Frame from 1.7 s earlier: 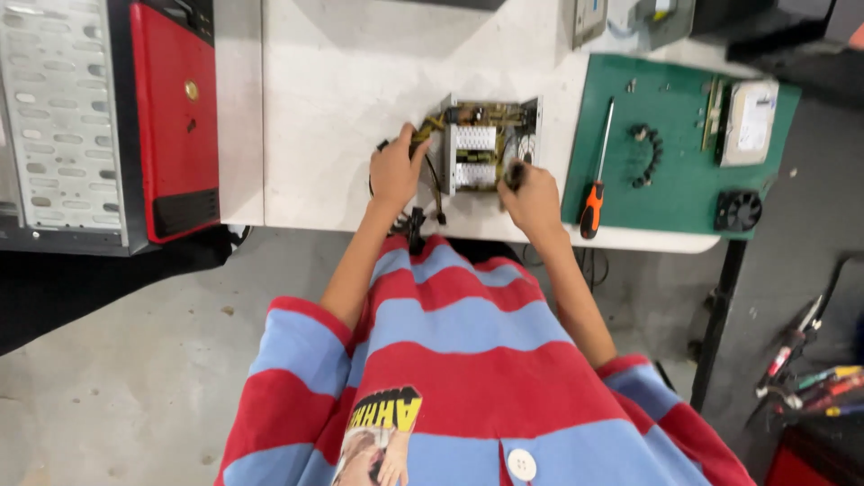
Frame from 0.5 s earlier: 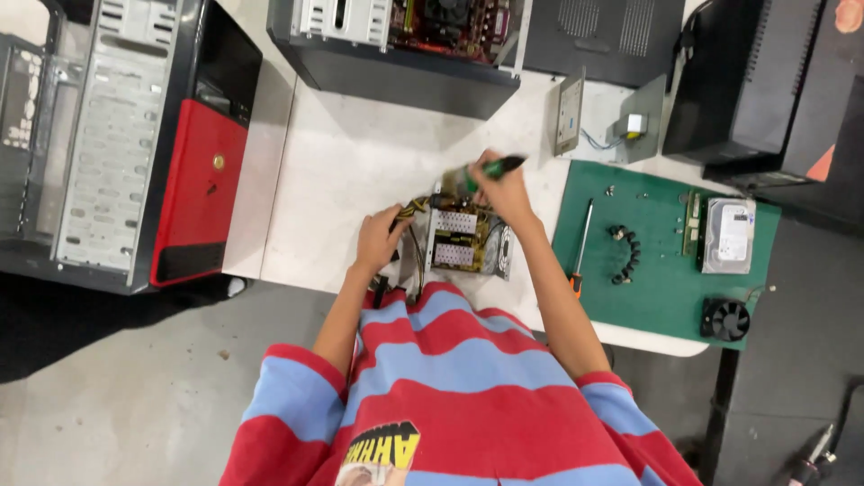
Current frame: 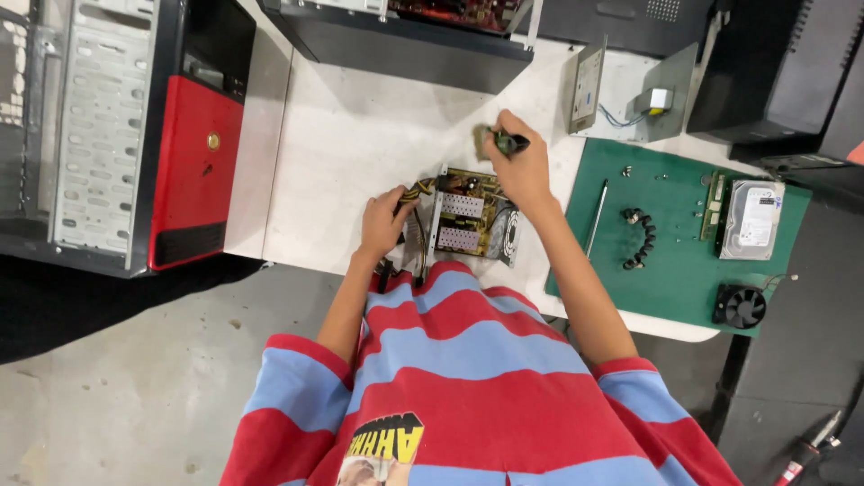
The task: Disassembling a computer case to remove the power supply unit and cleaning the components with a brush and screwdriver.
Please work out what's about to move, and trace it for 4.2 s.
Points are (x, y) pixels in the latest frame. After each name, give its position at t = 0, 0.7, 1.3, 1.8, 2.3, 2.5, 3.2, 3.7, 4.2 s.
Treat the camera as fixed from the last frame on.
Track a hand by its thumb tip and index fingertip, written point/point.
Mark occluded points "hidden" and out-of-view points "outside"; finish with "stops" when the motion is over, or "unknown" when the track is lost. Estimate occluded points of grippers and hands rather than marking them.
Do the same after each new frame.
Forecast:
green-handled paintbrush: (501, 140) (484, 236) (507, 219) (491, 255) (486, 250) (491, 249) (476, 251) (488, 241) (532, 175)
right hand: (485, 149)/(492, 146) (473, 243)/(472, 238) (482, 228)/(485, 221) (480, 245)/(483, 244) (480, 267)/(478, 243) (483, 250)/(484, 243) (489, 258)/(476, 243) (485, 243)/(487, 242) (520, 165)/(527, 179)

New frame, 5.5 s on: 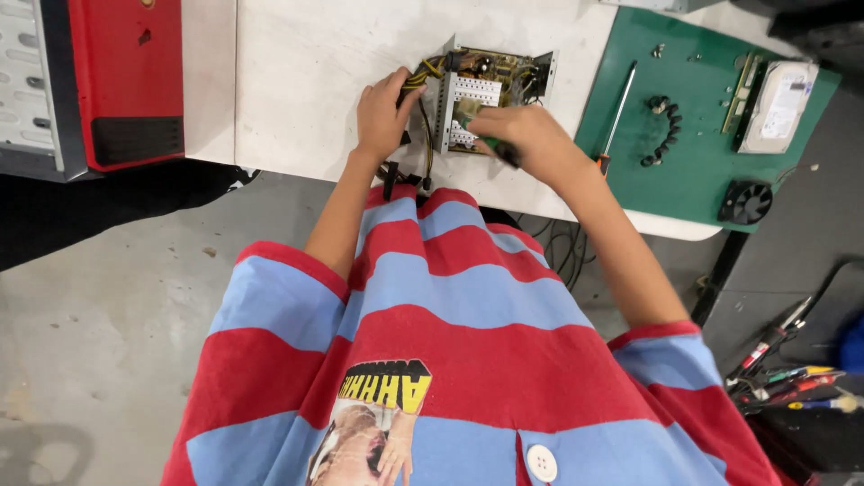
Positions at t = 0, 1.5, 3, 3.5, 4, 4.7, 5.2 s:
open power supply unit with cables: (491, 100) (485, 83) (517, 92) (481, 91) (472, 112) (477, 95) (469, 89)
green-handled paintbrush: (486, 132) (514, 180) (646, 197) (524, 92) (507, 104) (605, 54) (544, 96)
left hand: (421, 83)/(410, 86) (550, 99)/(521, 89) (551, 90)/(522, 75) (468, 75)/(476, 81) (478, 70)/(472, 84) (469, 66)/(453, 71) (460, 75)/(454, 73)
right hand: (486, 133)/(483, 135) (514, 199)/(509, 175) (635, 183)/(643, 176) (521, 101)/(524, 58) (496, 119)/(491, 79) (560, 49)/(565, 23) (520, 81)/(519, 76)

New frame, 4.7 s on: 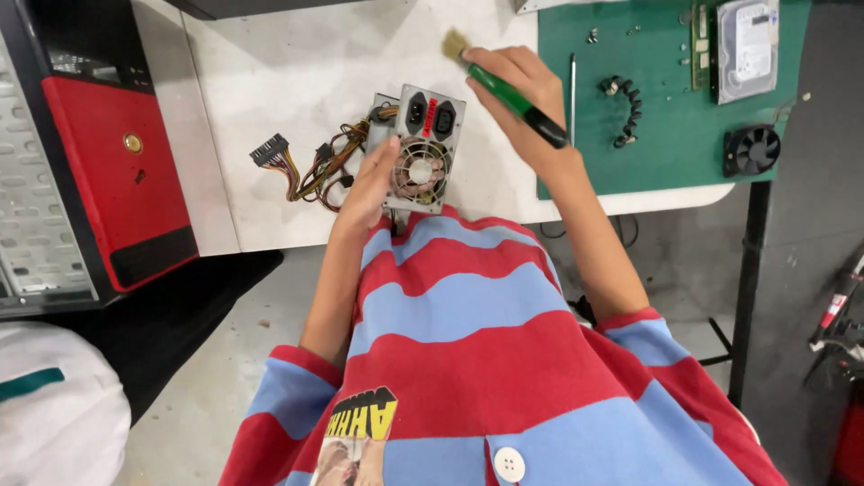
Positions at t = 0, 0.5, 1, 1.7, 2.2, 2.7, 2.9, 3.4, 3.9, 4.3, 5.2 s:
open power supply unit with cables: (420, 149) (416, 144) (411, 144) (410, 148) (412, 145) (413, 139) (395, 141) (373, 136) (339, 135) (306, 164) (326, 122)
green-handled paintbrush: (502, 92) (459, 144) (518, 87) (468, 132) (442, 187) (520, 54) (570, 58) (568, 55) (503, 212) (528, 116) (520, 113)
left hand: (399, 131)/(397, 132) (399, 137)/(403, 131) (397, 138)/(401, 131) (394, 133)/(400, 130) (394, 135)/(401, 130) (394, 135)/(398, 127) (359, 126)/(378, 122) (285, 135)/(318, 148) (266, 163)/(274, 176) (213, 197)/(263, 202) (220, 183)/(257, 167)
right hand: (463, 100)/(456, 79) (433, 138)/(432, 133) (490, 101)/(489, 110) (440, 144)/(430, 133) (420, 179)/(401, 162) (478, 62)/(481, 44) (535, 49)/(537, 35) (504, 47)/(512, 30) (463, 176)/(473, 145) (483, 119)/(478, 94) (482, 116)/(472, 105)

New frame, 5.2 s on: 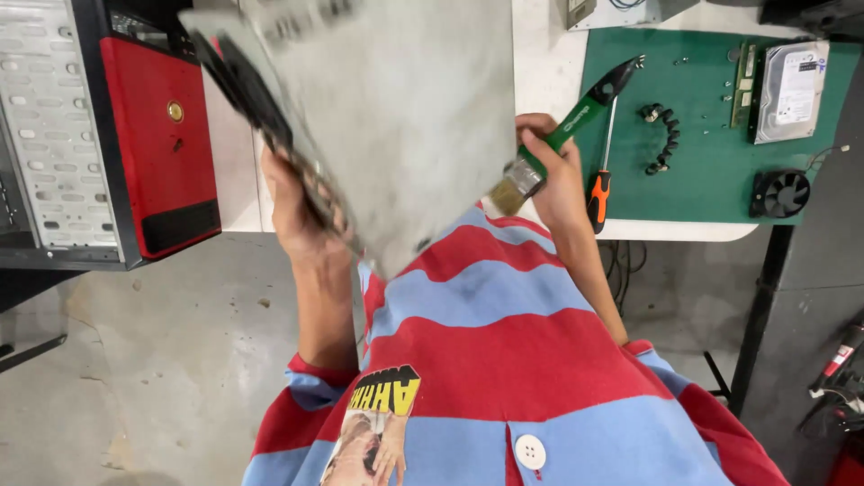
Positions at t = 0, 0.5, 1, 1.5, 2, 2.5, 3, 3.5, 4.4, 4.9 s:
open power supply unit with cables: (378, 121) (400, 124) (478, 179) (433, 127) (444, 141) (455, 144) (452, 126) (448, 123) (437, 128) (441, 137)
green-handled paintbrush: (564, 135) (504, 147) (655, 90) (523, 150) (604, 148) (591, 156) (411, 196) (428, 182) (490, 113) (422, 126)
left hand: (273, 170)/(308, 158) (367, 161)/(376, 151) (224, 238)/(375, 110) (363, 108)/(369, 100) (380, 120)/(384, 116) (394, 123)/(395, 119) (379, 106)/(423, 105) (379, 113)/(407, 102) (376, 101)/(398, 103) (360, 117)/(409, 100)
right hand: (526, 133)/(517, 121) (521, 90)/(445, 118) (565, 126)/(555, 92) (489, 150)/(490, 104) (597, 132)/(573, 94) (645, 138)/(567, 118) (403, 184)/(396, 165) (414, 166)/(405, 157) (455, 104)/(456, 98) (382, 133)/(381, 128)

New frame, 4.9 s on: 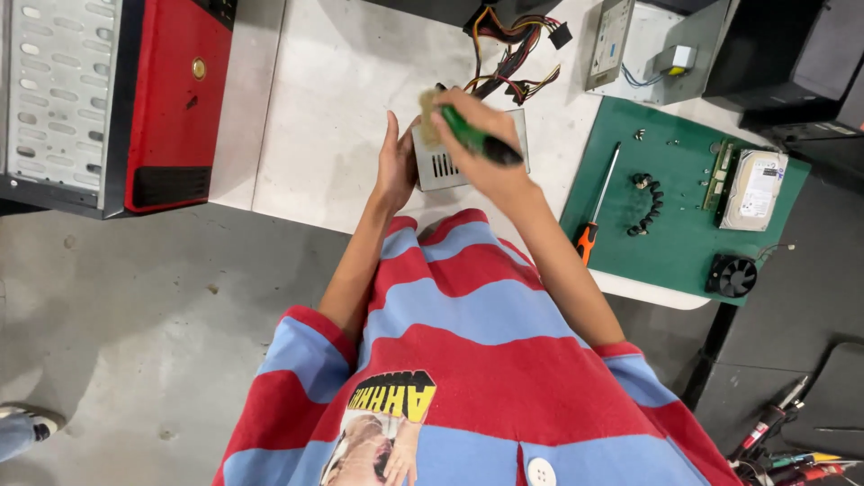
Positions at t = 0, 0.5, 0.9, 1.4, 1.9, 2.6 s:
open power supply unit with cables: (463, 150) (470, 144) (472, 147) (477, 136) (463, 127) (457, 133)
green-handled paintbrush: (466, 132) (464, 186) (523, 232) (563, 224) (611, 264) (488, 88)
left hand: (392, 111)/(439, 109) (428, 120)/(437, 124) (440, 136)/(442, 120) (473, 184)/(487, 165) (456, 180)/(477, 166) (448, 190)/(446, 182)
right hand: (426, 130)/(425, 125) (451, 164)/(451, 152) (501, 202)/(500, 199) (536, 206)/(537, 203) (582, 240)/(583, 231) (464, 106)/(472, 88)

